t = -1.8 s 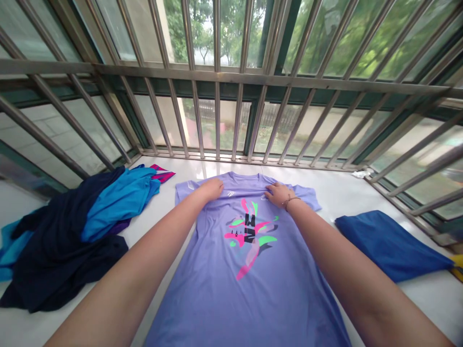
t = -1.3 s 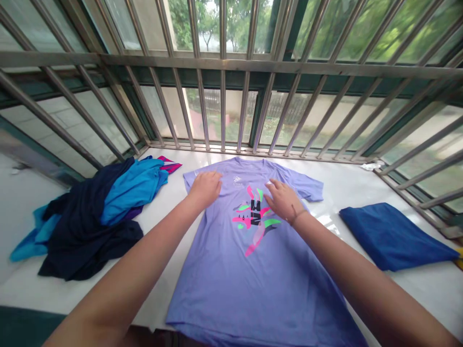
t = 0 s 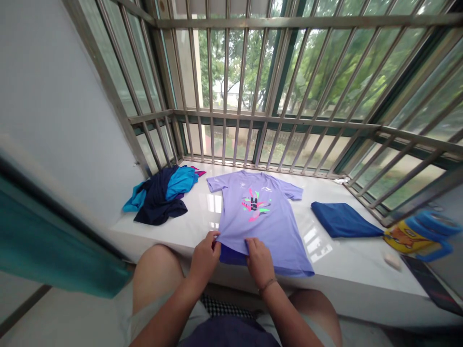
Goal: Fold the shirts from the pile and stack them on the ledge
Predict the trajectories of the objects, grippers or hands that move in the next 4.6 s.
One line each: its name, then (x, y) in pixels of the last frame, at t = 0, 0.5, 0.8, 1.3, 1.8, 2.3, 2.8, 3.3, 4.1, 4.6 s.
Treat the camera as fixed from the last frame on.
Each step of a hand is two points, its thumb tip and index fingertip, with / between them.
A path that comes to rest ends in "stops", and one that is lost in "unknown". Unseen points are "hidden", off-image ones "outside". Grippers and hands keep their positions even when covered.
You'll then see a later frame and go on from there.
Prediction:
left hand: (216, 241)/(220, 235) (221, 249)/(227, 243) (228, 250)/(234, 242) (234, 239)/(238, 235) (227, 230)/(231, 223) (220, 261)/(226, 255) (216, 267)/(222, 259) (225, 265)/(230, 260) (223, 227)/(227, 227) (222, 189)/(222, 191)
right hand: (253, 253)/(245, 241) (251, 254)/(247, 240) (242, 241)/(234, 231) (241, 240)/(235, 232) (264, 248)/(256, 240) (273, 258)/(266, 250) (268, 259)/(260, 249) (225, 215)/(229, 215) (230, 209)/(230, 215) (230, 213)/(230, 218)

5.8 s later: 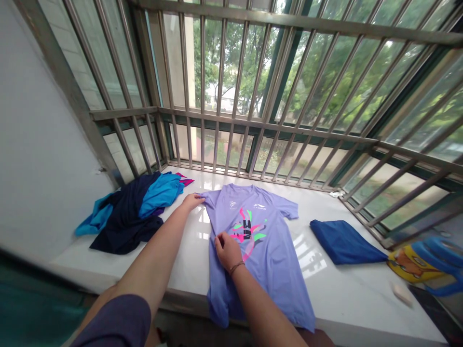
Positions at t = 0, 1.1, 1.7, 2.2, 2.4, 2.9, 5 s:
lavender printed T-shirt: (248, 242) (247, 241) (245, 242) (246, 244) (247, 247) (249, 251) (254, 267)
left hand: (206, 199)/(202, 198) (196, 208)/(191, 205) (214, 256)/(215, 250) (202, 299)/(208, 298) (196, 293)/(193, 292) (186, 298)/(188, 294) (149, 266)/(163, 261)
right hand: (216, 239)/(216, 242) (216, 238)/(215, 242) (263, 275)/(261, 269) (299, 321)/(291, 313) (285, 322)/(288, 304) (300, 303)/(293, 292) (381, 301)/(372, 281)

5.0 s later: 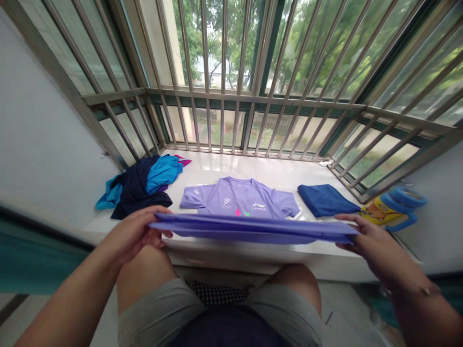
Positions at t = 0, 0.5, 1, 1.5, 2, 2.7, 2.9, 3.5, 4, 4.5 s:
lavender printed T-shirt: (242, 214) (243, 122) (242, 156) (235, 207) (233, 223) (236, 225) (243, 224) (244, 226) (241, 225) (239, 222)
right hand: (336, 228)/(334, 217) (337, 63)/(353, 51) (318, 179)/(324, 169) (291, 252)/(287, 245) (286, 272)/(280, 260) (279, 220)/(273, 217) (284, 203)/(279, 198) (281, 196)/(284, 199) (282, 192)/(284, 195) (259, 206)/(257, 205)

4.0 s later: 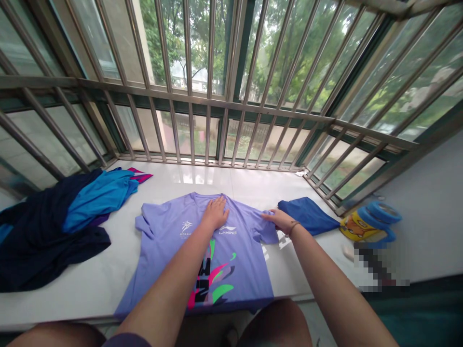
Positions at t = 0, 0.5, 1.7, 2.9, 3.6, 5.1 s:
lavender printed T-shirt: (213, 260) (210, 260) (206, 264) (196, 259) stops
left hand: (227, 210)/(226, 199) (222, 206)/(225, 200) (224, 207)/(226, 198) (255, 252)/(252, 243) (248, 244)/(251, 247) (253, 268)/(253, 261)
right hand: (261, 212)/(264, 215) (235, 237)/(232, 235) (263, 238)/(261, 241) (264, 246)/(262, 240) (266, 241)/(261, 237) (260, 261)/(260, 263)

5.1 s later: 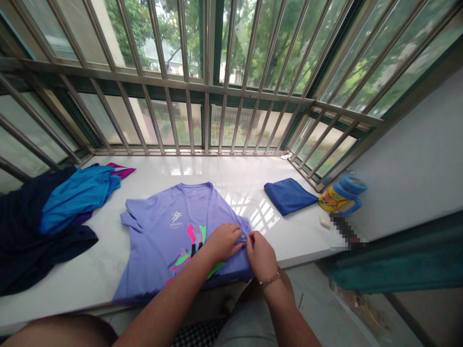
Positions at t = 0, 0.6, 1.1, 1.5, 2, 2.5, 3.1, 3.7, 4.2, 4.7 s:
lavender printed T-shirt: (191, 246) (191, 246) (184, 244) (207, 250) (201, 259) (202, 259) (200, 265) (204, 260) (204, 258) (196, 251)
left hand: (242, 244)/(242, 239) (240, 245)/(239, 246) (201, 254)/(206, 251) (145, 222)/(138, 233) (170, 255)/(170, 238) (151, 261)/(148, 267) (145, 256)/(142, 262) (155, 236)/(160, 231) (144, 239)/(148, 229) (140, 232)/(144, 230)
right hand: (249, 237)/(248, 239) (248, 216)/(249, 222) (236, 231)/(238, 218) (238, 230)/(241, 216) (199, 242)/(199, 226) (198, 237)/(196, 231) (199, 234)/(198, 226) (200, 232)/(198, 226) (191, 221)/(193, 224) unknown

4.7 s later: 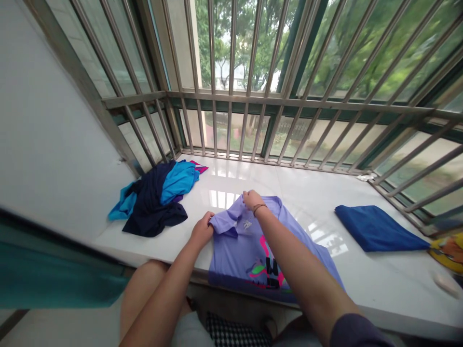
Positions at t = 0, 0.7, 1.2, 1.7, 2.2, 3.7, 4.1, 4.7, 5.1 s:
lavender printed T-shirt: (259, 255) (274, 258) (269, 261) (266, 257) (266, 257) (264, 257) (263, 256) (261, 256) (265, 266)
left hand: (215, 222)/(217, 221) (216, 235)/(226, 229) (220, 239)/(228, 235) (220, 240)/(230, 237) (215, 236)/(222, 232) (230, 210)/(229, 210) (216, 240)/(224, 232) (208, 235)/(210, 233) (212, 234)/(217, 227)

